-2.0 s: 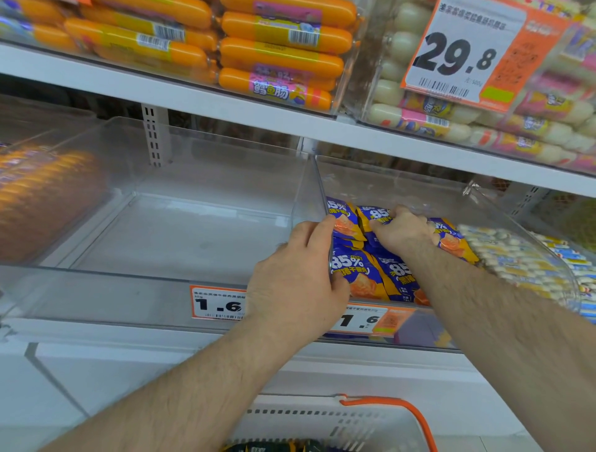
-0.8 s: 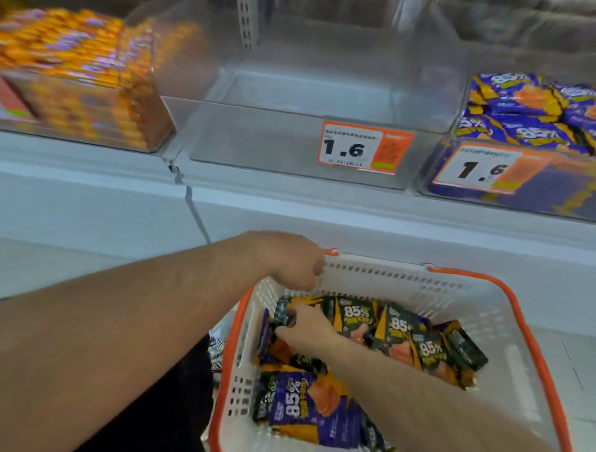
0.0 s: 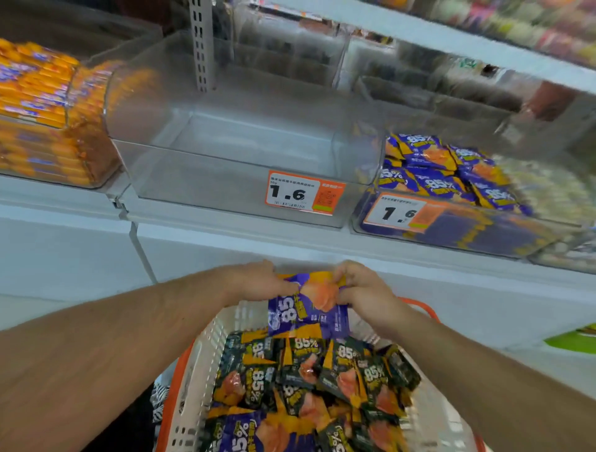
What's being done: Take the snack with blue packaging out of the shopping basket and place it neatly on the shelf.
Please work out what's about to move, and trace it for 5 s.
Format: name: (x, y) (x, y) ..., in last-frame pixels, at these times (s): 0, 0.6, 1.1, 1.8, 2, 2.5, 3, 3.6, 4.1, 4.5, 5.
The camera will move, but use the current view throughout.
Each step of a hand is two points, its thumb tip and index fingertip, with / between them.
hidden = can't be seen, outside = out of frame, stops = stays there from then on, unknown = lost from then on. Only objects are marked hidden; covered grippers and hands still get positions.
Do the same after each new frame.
blue snack packet: (308, 304) (382, 266) (492, 152) (461, 155) (460, 156) (476, 161) stops
blue snack packet: (263, 435) (263, 435) (263, 435) (263, 435) (263, 435) (263, 435) (263, 435) (280, 425) (372, 292) (415, 248) (397, 174)
left hand: (299, 286)/(283, 281) (387, 240)/(394, 236) (412, 178)/(403, 140) (380, 190)/(384, 158) (390, 173)/(398, 133) (391, 206)/(406, 190) (288, 316)/(290, 310) (295, 323)/(292, 313) (333, 277)/(337, 276) (388, 226)/(394, 227) (348, 224)/(360, 191)
right hand: (333, 307)/(333, 287) (379, 311)/(391, 257) (476, 179)/(500, 157) (450, 148)/(465, 166) (459, 141)/(467, 153) (462, 139)/(474, 162) (281, 373)/(297, 384) (297, 399)/(290, 400) (402, 302)/(405, 283) (385, 286)/(418, 230) (392, 154)/(412, 149)

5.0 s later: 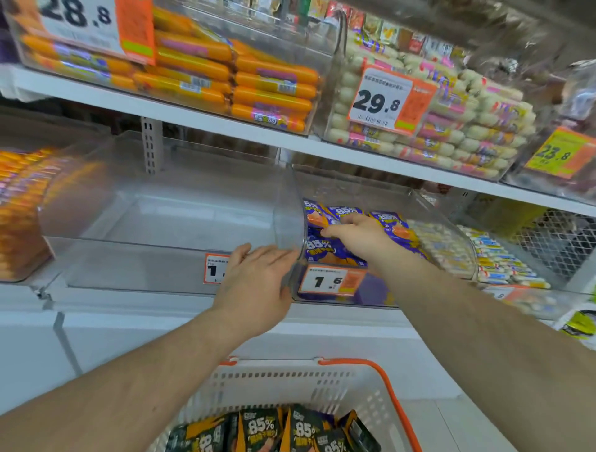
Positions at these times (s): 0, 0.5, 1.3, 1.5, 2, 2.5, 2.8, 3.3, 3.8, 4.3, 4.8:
blue snack packet: outside outside outside outside outside outside (294, 391) (339, 324) (375, 223) (361, 248) (360, 247)
left hand: (282, 296)/(292, 264) (280, 295)/(294, 266) (264, 400)/(268, 409) (227, 429)/(215, 436) (234, 421)/(225, 424) (246, 403)/(243, 365) (274, 354)/(289, 344) (321, 288)/(329, 289) (286, 297)/(296, 247) (281, 307)/(295, 246) (283, 307)/(297, 247)
right hand: (317, 230)/(336, 224) (321, 257)/(311, 240) (298, 355)/(291, 358) outside outside (295, 432)/(302, 425) (332, 370)/(336, 365) (323, 354)/(341, 311) (355, 226)/(381, 212) (337, 256)/(363, 244) (355, 253)/(371, 239)

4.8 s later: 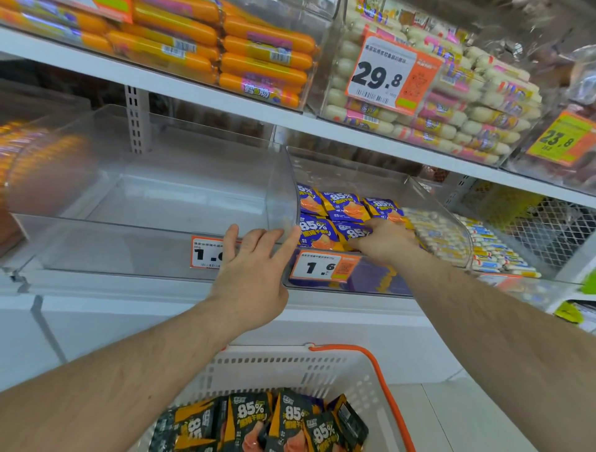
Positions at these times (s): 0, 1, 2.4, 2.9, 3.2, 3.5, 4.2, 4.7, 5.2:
blue snack packet: hidden outside (326, 305) (403, 218) (400, 239) (400, 240) (411, 244) stops
left hand: (273, 292)/(289, 231) (228, 407)/(224, 408) (309, 288)/(311, 299) (289, 295)/(310, 246) (285, 292)/(307, 245) (287, 292)/(309, 242) (252, 397)/(263, 391) (245, 389)/(258, 384) (236, 373)/(246, 361)
right hand: (349, 239)/(365, 225) outside (315, 346)/(333, 297) (393, 225)/(422, 208) (389, 252)/(410, 252) (390, 246)/(412, 258) outside outside outside

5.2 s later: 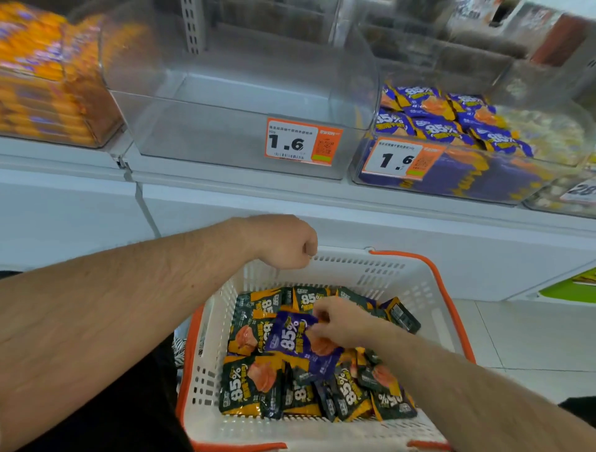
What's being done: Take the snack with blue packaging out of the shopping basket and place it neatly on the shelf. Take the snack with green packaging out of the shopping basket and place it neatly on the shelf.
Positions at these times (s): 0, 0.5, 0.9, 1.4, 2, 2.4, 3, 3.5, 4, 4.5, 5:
blue snack packet: (303, 342) (359, 203) (381, 173) (425, 70) (377, 78) (377, 81) (386, 91) stops
green snack packet: (381, 329) (381, 329) (381, 329) (381, 329) (381, 329) (381, 329) (381, 329) (376, 324) (376, 329) (369, 270) (342, 200)
left hand: (309, 255)/(316, 249) (326, 177)/(331, 175) (348, 153)/(355, 149) (373, 115)/(364, 103) (379, 126)/(350, 142) (387, 113)/(358, 125) (384, 197)/(385, 201) (329, 276)/(335, 281) (333, 277)/(337, 281) (373, 242)/(368, 237) (370, 159)/(365, 158)
right hand: (311, 327)/(321, 326) (376, 205)/(392, 194) (352, 217)/(387, 176) (421, 78)/(429, 88) (375, 79)/(372, 83) (363, 91)/(369, 84) (450, 106)/(438, 134) (357, 329)/(370, 336) (383, 335)/(378, 333) (375, 239)/(380, 240) (376, 127)/(361, 163)

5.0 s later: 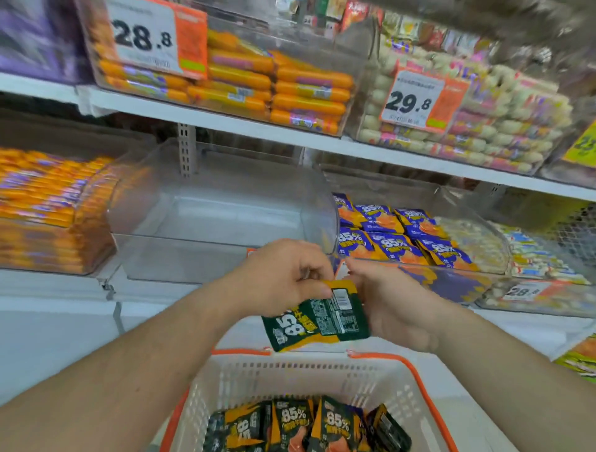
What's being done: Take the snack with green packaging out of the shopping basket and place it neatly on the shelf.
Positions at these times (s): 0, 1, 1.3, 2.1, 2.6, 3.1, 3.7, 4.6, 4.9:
green snack packet: (315, 317) (212, 213) (198, 210) (193, 209) stops
green snack packet: (335, 426) (335, 426) (335, 426) (335, 426) (335, 426) (333, 425) (305, 439) (285, 289) (255, 197)
left hand: (334, 292)/(330, 290) (160, 216)/(173, 195) (158, 220)/(172, 202) (190, 206)/(204, 204) (249, 336)/(259, 344) (259, 374)/(267, 383) (248, 382)/(254, 383) (281, 269)/(278, 272) (208, 214)/(211, 221)
right hand: (337, 263)/(327, 293) (219, 228)/(220, 228) (190, 227)/(196, 228) (209, 196)/(219, 205) (286, 323)/(285, 334) (299, 436)/(352, 422) (280, 424)/(309, 425) (304, 297)/(300, 269) (276, 198)/(263, 186)

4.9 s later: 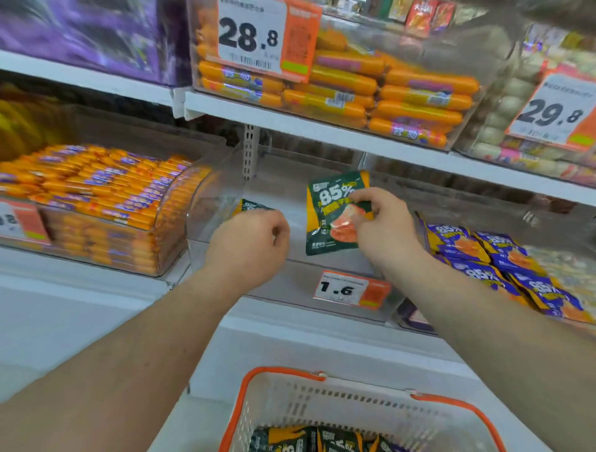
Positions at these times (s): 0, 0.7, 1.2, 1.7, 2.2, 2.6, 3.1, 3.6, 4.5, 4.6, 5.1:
green snack packet: (337, 212) (305, 233) (301, 227) (297, 226) (302, 229) stops
green snack packet: (339, 442) (339, 442) (339, 442) (339, 442) (339, 442) outside outside (360, 346) (337, 243) (335, 243) (338, 234)
left hand: (284, 227)/(286, 235) (276, 234)/(271, 239) (275, 232)/(270, 239) (278, 231)/(275, 239) (357, 357)/(349, 363) (340, 410)/(338, 418) (321, 387)/(316, 385) (332, 324)/(344, 315) (300, 238)/(291, 214) (300, 238)/(292, 214) (303, 240)/(299, 231)
right hand: (356, 214)/(345, 201) (299, 248)/(308, 228) (292, 247)/(297, 224) (290, 245)/(298, 219) (371, 326)/(369, 333) outside outside/(366, 451) (372, 332)/(378, 309) (314, 240)/(340, 245) (322, 234)/(343, 240) (327, 235)/(340, 248)

